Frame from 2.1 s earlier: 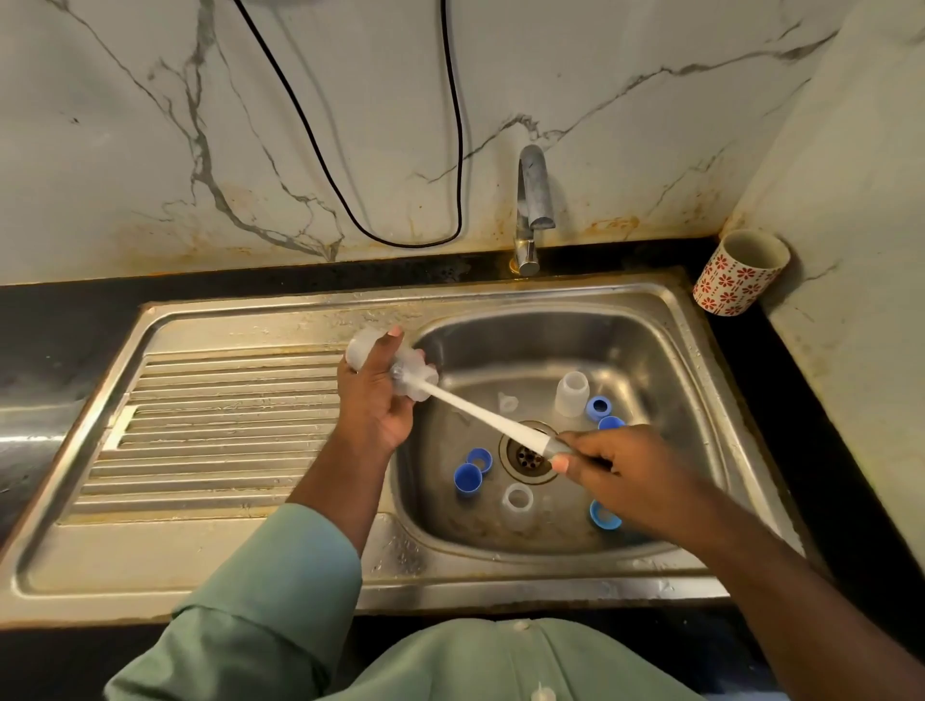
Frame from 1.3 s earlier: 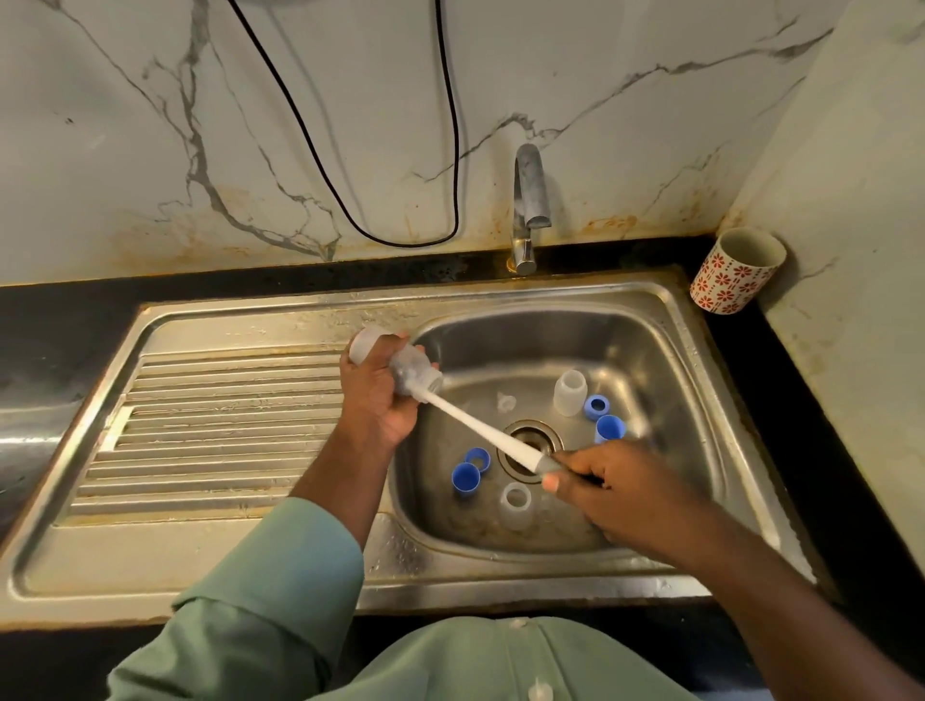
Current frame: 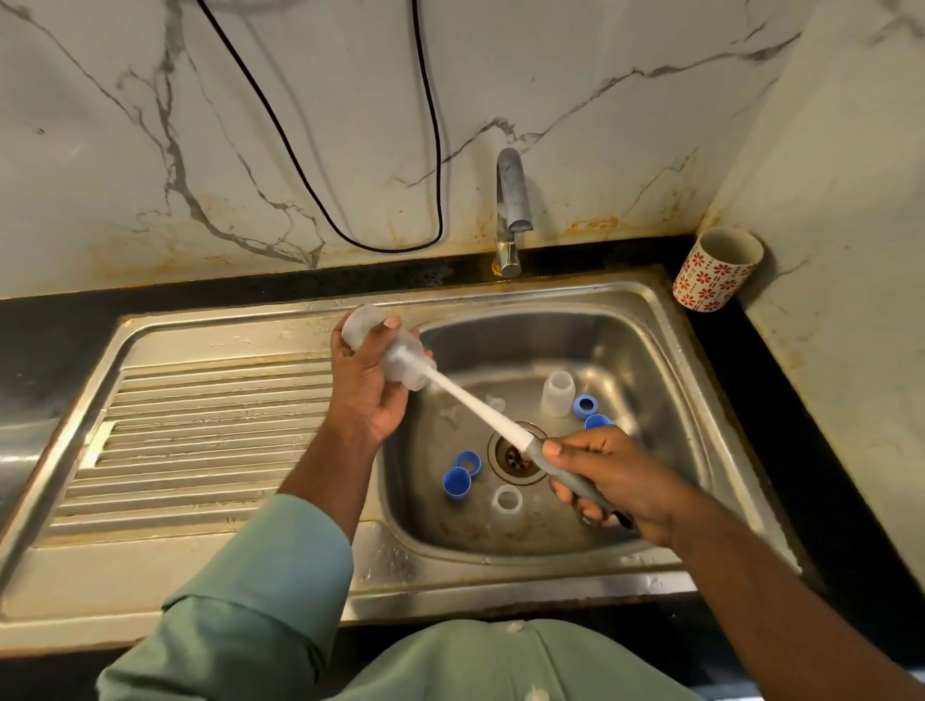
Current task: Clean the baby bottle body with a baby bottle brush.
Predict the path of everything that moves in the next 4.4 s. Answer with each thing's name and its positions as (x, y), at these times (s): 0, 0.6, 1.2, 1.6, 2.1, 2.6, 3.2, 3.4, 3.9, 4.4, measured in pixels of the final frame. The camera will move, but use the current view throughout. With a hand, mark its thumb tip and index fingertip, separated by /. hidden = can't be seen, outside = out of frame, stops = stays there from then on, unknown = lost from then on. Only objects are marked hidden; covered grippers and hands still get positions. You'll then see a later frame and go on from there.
translucent baby bottle body: (387, 345) (405, 336) (402, 315) (415, 315) (392, 288) (384, 309) (377, 314) (389, 310) (379, 325) (354, 320)
white and grey bottle brush: (499, 422) (500, 407) (497, 398) (530, 386) (486, 396) (510, 381) (496, 409) (494, 414) (506, 392) (467, 421)
left hand: (406, 323)/(372, 309) (401, 295)/(389, 305) (337, 281)/(375, 294) (356, 264)/(395, 279) (327, 259)/(388, 260) (325, 271)/(353, 280) (335, 267)/(337, 269) (346, 262)/(344, 266) (352, 275)/(378, 304) (306, 281)/(331, 302)
right hand: (537, 446)/(537, 479) (543, 444)/(533, 425) (531, 427)/(530, 451) (572, 407)/(569, 430) (531, 429)/(501, 456) (561, 418)/(570, 404) (536, 452)/(547, 476) (529, 457)/(540, 483) (560, 424)/(573, 412) (501, 486)/(521, 479)

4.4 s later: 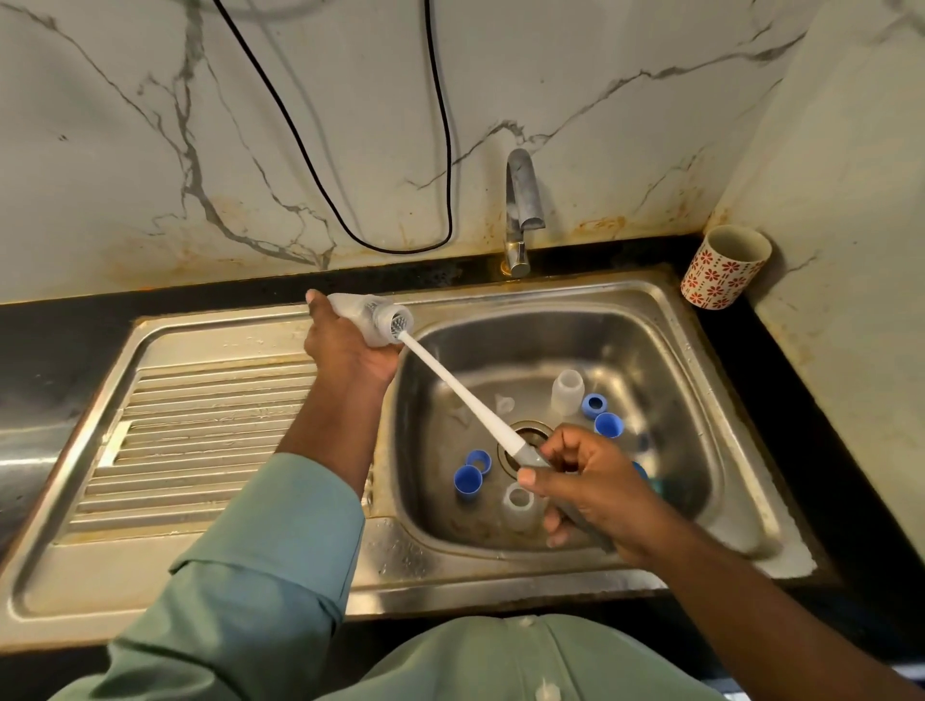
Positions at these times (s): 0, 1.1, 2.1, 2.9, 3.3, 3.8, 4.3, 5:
translucent baby bottle body: (369, 318) (392, 363) (328, 308) (357, 319) (364, 324) (374, 328) (370, 325) (365, 333)
white and grey bottle brush: (483, 415) (525, 344) (451, 375) (499, 371) (500, 381) (509, 388) (504, 388) (492, 395)
left hand: (322, 280)/(346, 301) (377, 325)/(384, 334) (289, 276)/(295, 289) (334, 277)/(328, 296) (336, 279)/(353, 303) (351, 288)/(353, 318) (343, 286)/(346, 312) (330, 294)/(360, 314)
right hand: (517, 478)/(536, 472) (600, 299)/(617, 311) (508, 408)/(505, 423) (560, 412)/(550, 381) (569, 406)/(561, 387) (562, 412)/(564, 418) (540, 429)/(542, 406) (531, 424)/(538, 430)

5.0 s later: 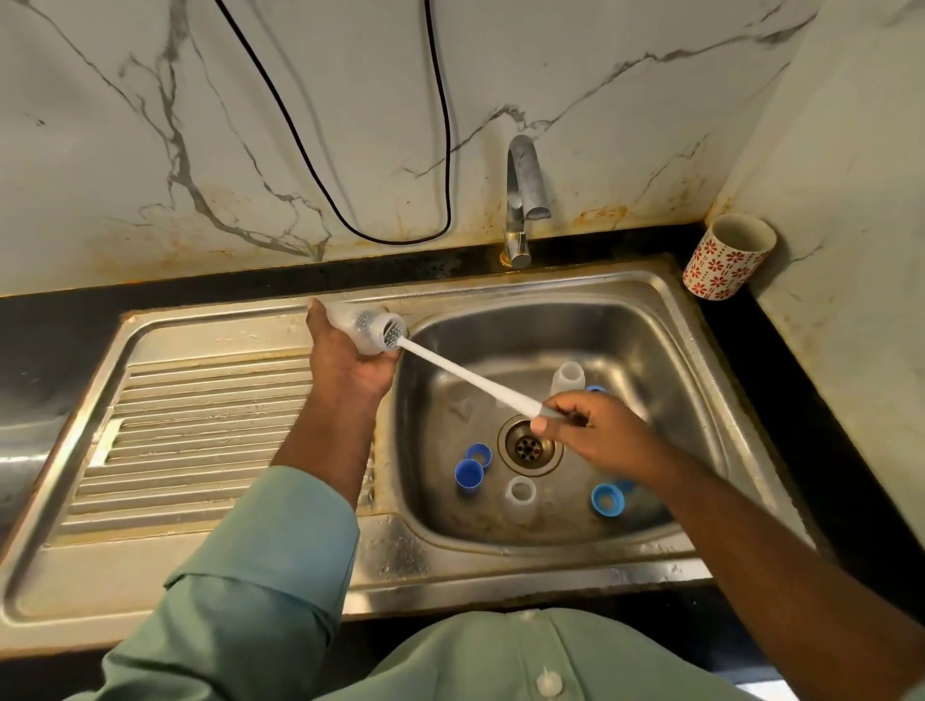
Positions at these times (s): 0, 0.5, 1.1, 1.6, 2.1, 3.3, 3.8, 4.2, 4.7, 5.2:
translucent baby bottle body: (364, 327) (358, 306) (355, 300) (350, 308) (359, 314) (354, 307) (347, 311) (383, 334) (387, 361) (414, 352)
white and grey bottle brush: (496, 390) (502, 373) (508, 382) (504, 392) (546, 376) (538, 394) (530, 409) (530, 436) (544, 451) (552, 444)
left hand: (327, 288)/(358, 308) (318, 265)/(363, 281) (320, 252)/(353, 272) (310, 267)/(349, 283) (312, 285)/(359, 289) (307, 270)/(346, 280) (302, 275)/(352, 286) (337, 286)/(366, 301) (349, 318)/(368, 337) (374, 317)/(414, 324)
right hand: (536, 419)/(543, 425) (541, 412)/(560, 392) (546, 402)/(570, 419) (544, 405)/(539, 415) (591, 401)/(599, 389) (578, 416)/(600, 419) (569, 441)/(590, 460) (565, 458)/(589, 489) (585, 470)/(577, 484) (593, 449)/(597, 478)

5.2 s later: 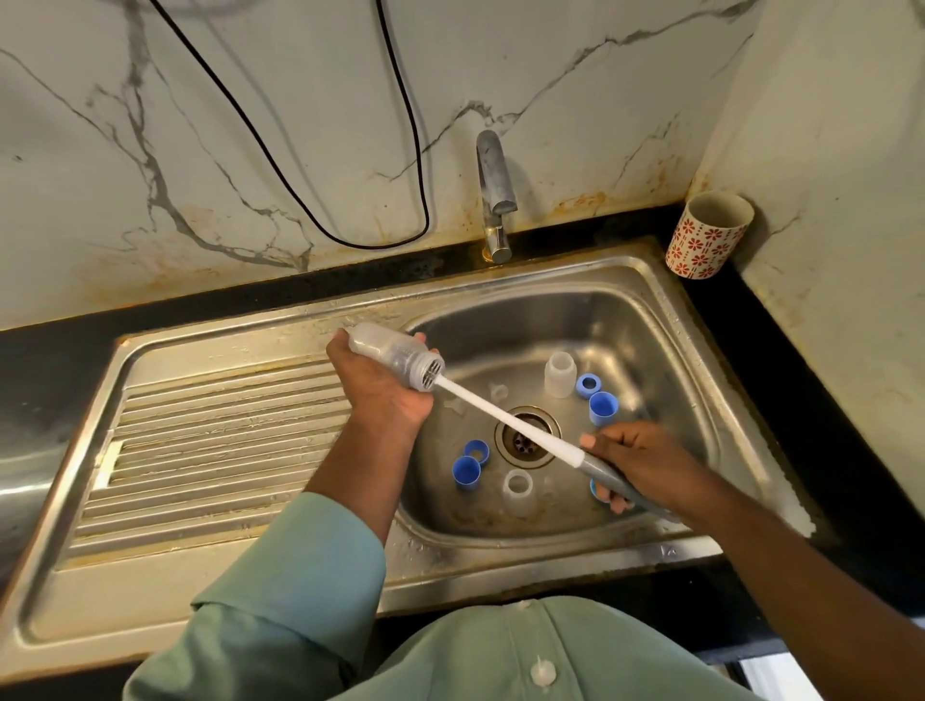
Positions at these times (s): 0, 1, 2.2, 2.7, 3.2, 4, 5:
translucent baby bottle body: (395, 354) (364, 335) (317, 313) (343, 305) (378, 311) (386, 327) (355, 289)
white and grey bottle brush: (538, 435) (516, 412) (546, 400) (505, 407) (502, 398) (538, 408) (495, 392)
left hand: (351, 323)/(393, 326) (318, 309)/(354, 306) (245, 278)/(296, 279) (315, 257)/(311, 266) (352, 263)/(356, 273) (344, 260)/(380, 300) (290, 262)/(309, 301)
right hand: (578, 437)/(584, 466) (551, 449)/(577, 448) (572, 423)/(550, 426) (530, 422)/(499, 393) (529, 407)/(497, 383) (565, 419)/(531, 385) (511, 406)/(487, 366)

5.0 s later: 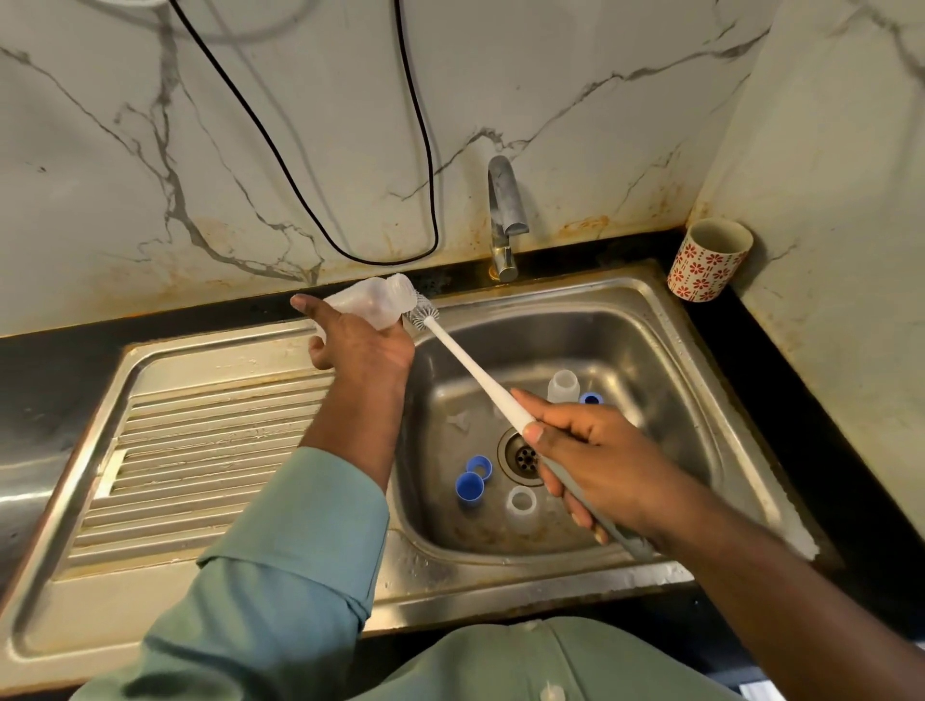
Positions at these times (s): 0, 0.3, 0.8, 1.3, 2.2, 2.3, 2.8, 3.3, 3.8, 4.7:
translucent baby bottle body: (369, 304) (453, 293) (411, 331) (423, 333) (441, 329) (436, 332) (406, 336) (383, 324) (387, 328) (430, 346)
white and grey bottle brush: (509, 408) (535, 364) (512, 388) (513, 401) (519, 394) (519, 395) (526, 400) (525, 385) (483, 371) (499, 369)
left hand: (308, 277)/(322, 315) (459, 295)/(429, 283) (444, 339)/(398, 322) (456, 337)/(411, 308) (465, 336)/(420, 304) (462, 339)/(415, 306) (434, 330)/(387, 313) (402, 352)/(373, 302) (402, 351)/(370, 293) (426, 368)/(417, 313)
right hand: (524, 421)/(501, 382) (544, 378)/(533, 342) (525, 401)/(509, 360) (530, 423)/(512, 383) (543, 424)/(523, 388) (540, 424)/(524, 385) (546, 434)/(530, 392) (553, 414)/(533, 357) (498, 395)/(478, 357) (512, 392)/(496, 361)

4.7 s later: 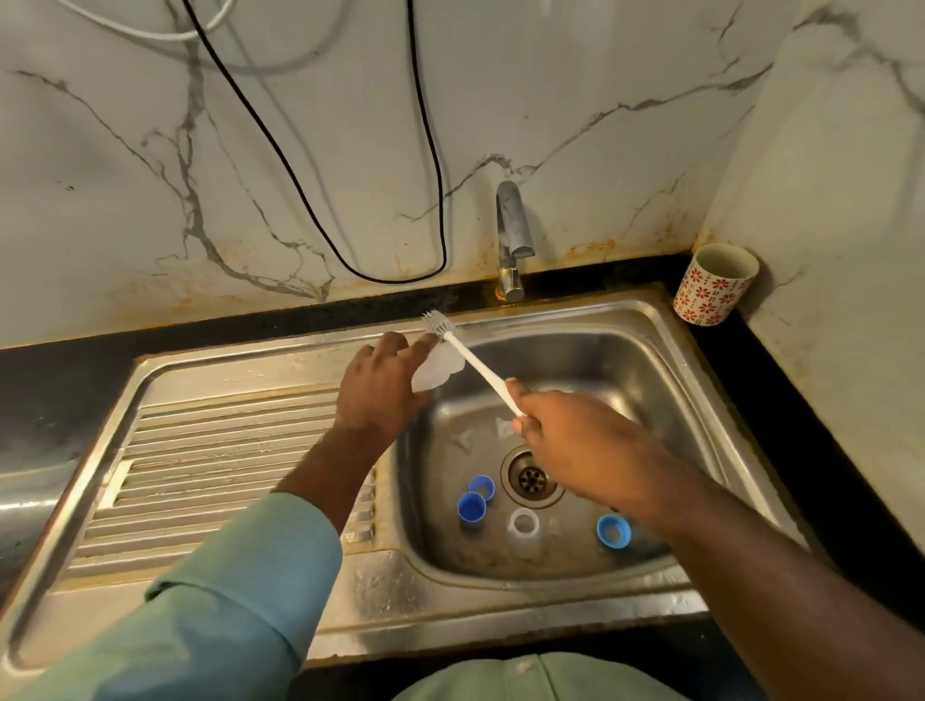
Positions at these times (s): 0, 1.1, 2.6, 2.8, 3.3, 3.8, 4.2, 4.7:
translucent baby bottle body: (435, 364) (416, 353) (412, 355) (418, 355) (424, 350) (420, 355) (429, 355) (428, 360)
left hand: (430, 387)/(424, 331) (424, 374)/(391, 329) (421, 346)/(402, 336) (424, 341)/(410, 333) (422, 336)/(411, 327) (427, 336)/(407, 331) (435, 343)/(411, 334) (434, 347)/(407, 340)
right hand: (515, 414)/(500, 381) (534, 433)/(512, 386) (520, 440)/(504, 386) (516, 439)/(500, 387) (514, 442)/(506, 383) (512, 435)/(500, 380) (513, 437)/(501, 382) (518, 430)/(505, 381)

